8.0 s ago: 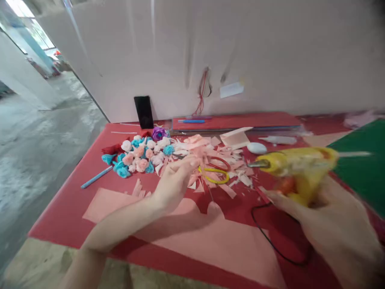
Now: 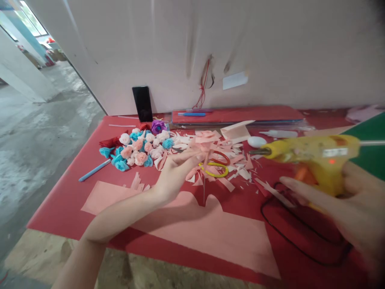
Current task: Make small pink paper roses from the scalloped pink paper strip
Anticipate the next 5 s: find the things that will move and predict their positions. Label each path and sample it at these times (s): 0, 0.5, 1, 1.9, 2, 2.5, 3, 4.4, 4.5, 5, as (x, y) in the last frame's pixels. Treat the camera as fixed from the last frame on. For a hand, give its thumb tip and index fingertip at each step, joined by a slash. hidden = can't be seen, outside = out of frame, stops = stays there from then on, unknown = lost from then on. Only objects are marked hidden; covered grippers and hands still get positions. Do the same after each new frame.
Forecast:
pink paper rose on a stick: (205, 144) (205, 140) (203, 137) (198, 130) (197, 129) (198, 131) (209, 144) (212, 152) (214, 152) (210, 150)
left hand: (207, 153)/(205, 170) (200, 151)/(203, 163) (191, 144)/(194, 154) (195, 144)/(188, 164) (195, 144)/(186, 162) (197, 144)/(186, 162) (208, 154)/(198, 174) (212, 168)/(208, 198) (217, 169)/(210, 198) (219, 171)/(211, 198)

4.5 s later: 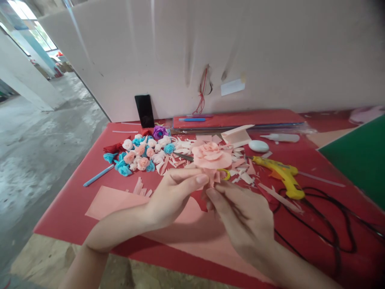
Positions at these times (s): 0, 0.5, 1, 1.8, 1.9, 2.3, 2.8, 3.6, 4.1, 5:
pink paper rose on a stick: (211, 157) (207, 155) (203, 156) (211, 159) (210, 159) (201, 153) (207, 153) (204, 148) (206, 149) (211, 160)
left hand: (213, 173)/(208, 200) (215, 175)/(209, 201) (214, 180)/(207, 188) (213, 187)/(220, 192) (213, 187)/(220, 194) (206, 172)/(220, 189) (210, 169)/(201, 196) (206, 164)/(211, 186) (209, 165)/(211, 186) (201, 160)/(209, 171)
right hand: (209, 186)/(210, 210) (206, 183)/(212, 212) (209, 188)/(224, 216) (203, 188)/(205, 210) (203, 188)/(204, 209) (197, 189)/(201, 203) (249, 181)/(250, 178) (311, 152)/(314, 194) (214, 174)/(211, 175) (263, 136)/(264, 131)

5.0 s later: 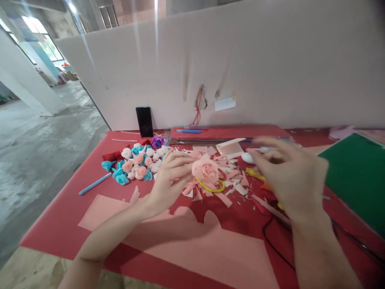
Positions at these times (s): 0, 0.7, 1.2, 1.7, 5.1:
pink paper rose on a stick: (205, 170) (197, 148) (234, 147) (222, 146) hidden
left hand: (197, 170)/(204, 181) (187, 157)/(189, 162) unknown
right hand: (251, 150)/(252, 145) (200, 170)/(193, 179) (212, 170)/(204, 173) (210, 183)/(202, 196) (210, 189)/(206, 195)

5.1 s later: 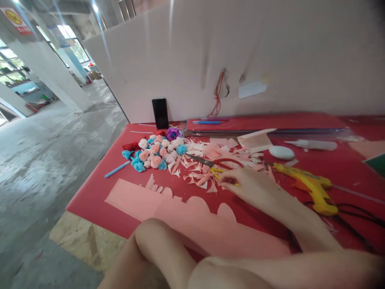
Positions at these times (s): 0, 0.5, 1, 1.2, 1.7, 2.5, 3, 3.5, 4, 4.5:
thin wooden toothpick: hidden hidden hidden hidden hidden (202, 192) (201, 192) (199, 195) (197, 198) (194, 202)
right hand: (226, 181)/(221, 187) (226, 183)/(228, 192) (223, 188)/(225, 196) (212, 190)/(218, 191) (210, 192)/(212, 188) (212, 194)/(214, 190) (211, 194)/(215, 193) (210, 196)/(217, 208) (214, 202)/(216, 212) (211, 205)/(217, 213)

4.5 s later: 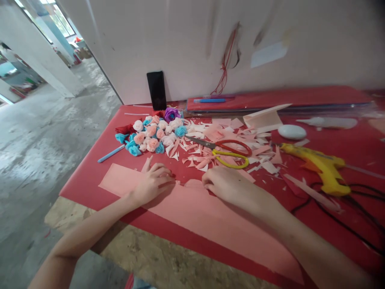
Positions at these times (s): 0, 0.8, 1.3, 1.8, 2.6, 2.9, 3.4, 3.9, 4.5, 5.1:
thin wooden toothpick: (193, 185) (189, 185) (199, 144) hidden hidden hidden hidden hidden hidden hidden
small pink paper petal: hidden (192, 183) (186, 174) (189, 162) hidden hidden hidden hidden (196, 161) (206, 153)
left hand: (172, 181)/(174, 182) (172, 178)/(173, 182) (184, 168)/(180, 162) (182, 157)/(180, 160) (175, 179)/(175, 179) (171, 178)/(174, 181) (172, 177)/(175, 180) (171, 176)/(178, 181) (191, 174)/(188, 163) (210, 156)/(203, 151)
right hand: (211, 188)/(217, 196) (207, 188)/(211, 197) (205, 151)/(203, 159) (193, 163)/(195, 168) (193, 168)/(197, 173) (193, 168)/(197, 172) (193, 168)/(197, 172) (193, 168)/(196, 172) (197, 158)/(198, 160) (207, 152)/(213, 153)

